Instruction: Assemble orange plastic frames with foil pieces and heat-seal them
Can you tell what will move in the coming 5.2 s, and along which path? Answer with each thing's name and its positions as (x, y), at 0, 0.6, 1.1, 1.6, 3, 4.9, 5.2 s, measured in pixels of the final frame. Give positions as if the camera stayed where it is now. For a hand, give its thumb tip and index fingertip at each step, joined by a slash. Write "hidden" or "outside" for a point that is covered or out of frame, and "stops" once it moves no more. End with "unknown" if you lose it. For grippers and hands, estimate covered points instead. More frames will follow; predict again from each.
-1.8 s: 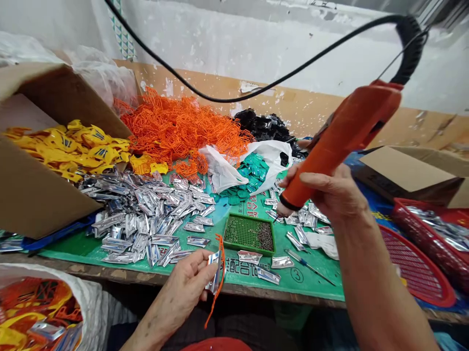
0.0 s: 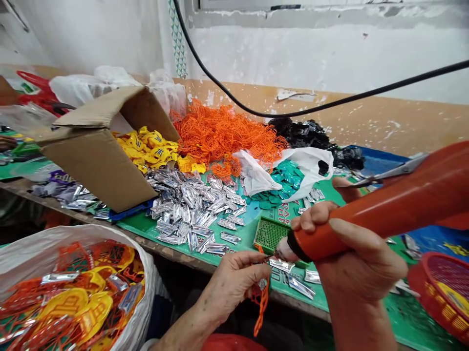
orange electric screwdriver: (388, 207) (397, 214) (400, 220) (398, 223) (375, 215) (367, 230) (382, 237)
orange plastic lattice frame: (262, 291) (255, 284) (245, 248) (241, 251) (250, 281) hidden (246, 302)
left hand: (276, 267)/(275, 267) (266, 269)/(267, 281) (256, 271)/(265, 278) (255, 274)/(263, 282) (258, 262)/(256, 268) unknown
right hand: (332, 217)/(343, 202) (335, 229)/(344, 201) (327, 235)/(338, 205) (318, 238)/(329, 201) (286, 242)/(291, 245) (261, 257)/(271, 257) (274, 259)/(286, 261)

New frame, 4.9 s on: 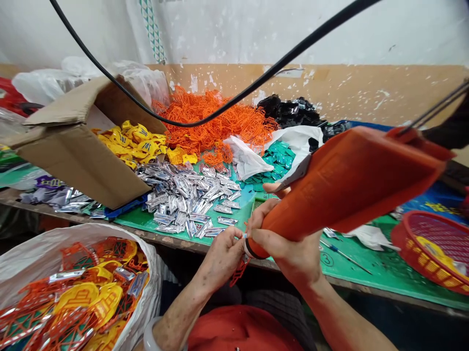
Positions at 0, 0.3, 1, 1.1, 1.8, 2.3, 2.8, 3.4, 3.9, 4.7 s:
orange electric screwdriver: (341, 187) (353, 191) (359, 135) (378, 122) stops
orange plastic lattice frame: hidden (244, 273) (256, 222) (256, 227) (239, 227) (207, 244) (200, 241) (234, 263) (250, 271) (236, 298)
silver foil piece: hidden hidden hidden hidden hidden (231, 204) (229, 196) (250, 243) (266, 250) (251, 268)
right hand: (251, 229)/(260, 228) (261, 228)/(273, 228) (313, 176)/(358, 152) (310, 189)/(354, 163) (241, 247)/(240, 221) (237, 204)/(234, 205) (227, 200)/(231, 208) (252, 243)/(254, 247) (269, 256)/(267, 247) (253, 276)/(255, 267)

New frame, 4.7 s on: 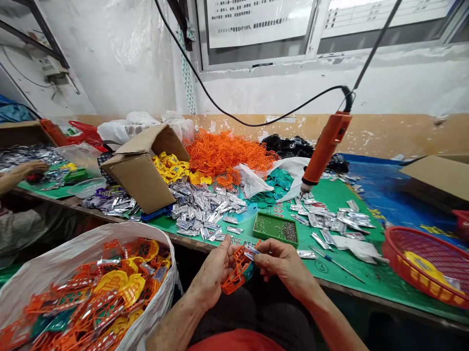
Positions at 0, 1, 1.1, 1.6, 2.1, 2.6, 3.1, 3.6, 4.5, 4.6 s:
orange plastic lattice frame: (239, 271) (252, 243) (251, 239) (258, 233) (269, 246) (266, 245) (262, 246) (259, 247) (271, 250) (273, 252)
silver foil piece: (251, 253) (257, 246) (255, 242) (256, 251) (272, 270) (271, 268) (269, 266) (270, 267) (271, 268) (273, 271)
left hand: (234, 234)/(252, 253) (249, 237)/(253, 240) (248, 237)/(254, 240) (256, 256)/(265, 242) (261, 264)/(275, 256) (265, 266)/(275, 259) (263, 264)/(272, 262) (260, 265)/(269, 268) (260, 261)/(267, 254) (263, 266)/(270, 262)
right hand: (252, 255)/(255, 255) (262, 238)/(260, 237) (264, 235)/(262, 236) (263, 253)/(262, 245) (276, 271)/(277, 265) (274, 266)/(273, 257) (276, 269)/(271, 257) (276, 264)/(267, 257) (285, 270)/(278, 265) (286, 272)/(279, 266)

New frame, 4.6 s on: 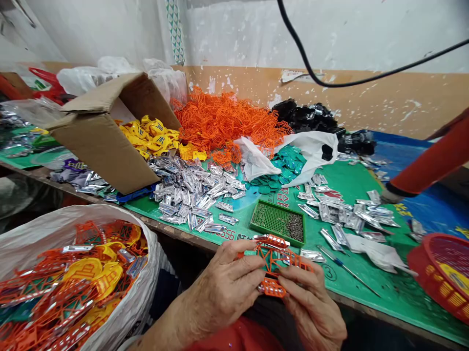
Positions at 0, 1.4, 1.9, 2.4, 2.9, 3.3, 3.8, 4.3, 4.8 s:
orange electric screwdriver: (432, 161) (432, 161) (432, 161) (432, 161) (432, 161) (379, 135) (329, 153) (313, 155) (311, 155)
orange plastic lattice frame: (273, 262) (269, 270) (268, 266) (256, 272) (245, 270) (249, 255) stops
silver foil piece: (270, 289) (271, 298) (267, 294) (267, 281) (254, 257) (250, 246) (250, 241) stops
left hand: (258, 282)/(268, 278) (255, 294)/(266, 304) (265, 298)/(261, 299) (269, 289)/(272, 310) (265, 262)/(270, 271) (257, 247)/(262, 258) (258, 241)/(266, 252) (261, 243)/(267, 249) (262, 242)/(268, 249)
right hand: (287, 289)/(279, 284) (267, 295)/(272, 302) (266, 290)/(272, 301) (268, 281)/(260, 283) (394, 159)/(455, 137) (348, 151)/(364, 138) (297, 163)/(310, 152) (287, 167)/(296, 158) (284, 168)/(295, 156)

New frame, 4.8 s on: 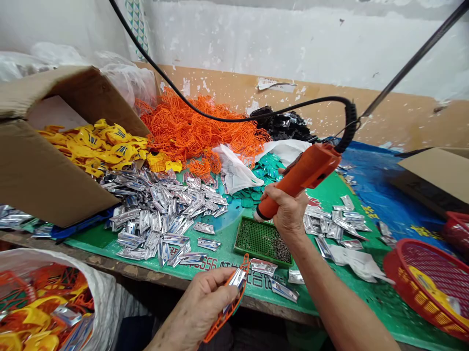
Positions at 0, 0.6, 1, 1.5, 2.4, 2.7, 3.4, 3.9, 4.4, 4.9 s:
orange electric screwdriver: (299, 179) (295, 181) (314, 178) hidden hidden hidden (296, 181) (289, 182) (289, 181) (298, 180)
orange plastic lattice frame: (231, 299) (231, 299) (232, 297) (233, 299) (235, 304) (234, 308) (233, 297) stops
silver foil piece: (237, 279) (237, 279) (237, 274) (239, 277) (242, 282) (242, 284) (237, 272) (239, 271) stops
left hand: (249, 283)/(256, 286) (249, 283)/(258, 285) (250, 280)/(257, 287) (249, 286)/(258, 277) (257, 290)/(261, 291) (254, 296)/(259, 294) (251, 278)/(257, 271) (247, 279)/(253, 266) (251, 280)/(255, 265) (249, 281)/(247, 255)
right hand: (268, 186)/(278, 171) (266, 187)/(274, 174) (277, 184)/(286, 168) (306, 233)/(317, 198) (276, 247)/(287, 198) (275, 258)/(289, 208) (263, 186)/(273, 173) (262, 188)/(267, 186) (261, 189)/(266, 186) (267, 184)/(275, 170)

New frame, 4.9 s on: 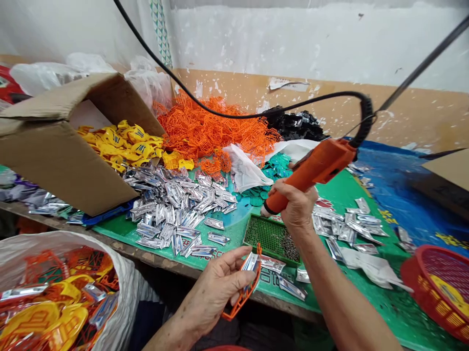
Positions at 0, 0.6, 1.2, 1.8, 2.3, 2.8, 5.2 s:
orange electric screwdriver: (309, 175) (369, 230) (367, 241) (367, 244) (372, 236) (378, 233) (366, 178)
orange plastic lattice frame: (245, 287) (251, 302) (247, 295) (249, 295) (251, 297) (248, 296) hidden
silver foil piece: (250, 264) (253, 280) (254, 277) (255, 277) (257, 280) (255, 278) hidden
left hand: (257, 274)/(255, 250) (262, 318)/(266, 270) (267, 311)/(268, 260) (271, 310)/(276, 264) (276, 312)/(278, 269) (273, 308)/(273, 267) unknown
right hand: (278, 182)/(285, 169) (365, 243)/(364, 206) (354, 273)/(336, 200) (329, 271)/(333, 211) (302, 269)/(319, 220) (306, 279)/(323, 221) (204, 159)/(209, 156)

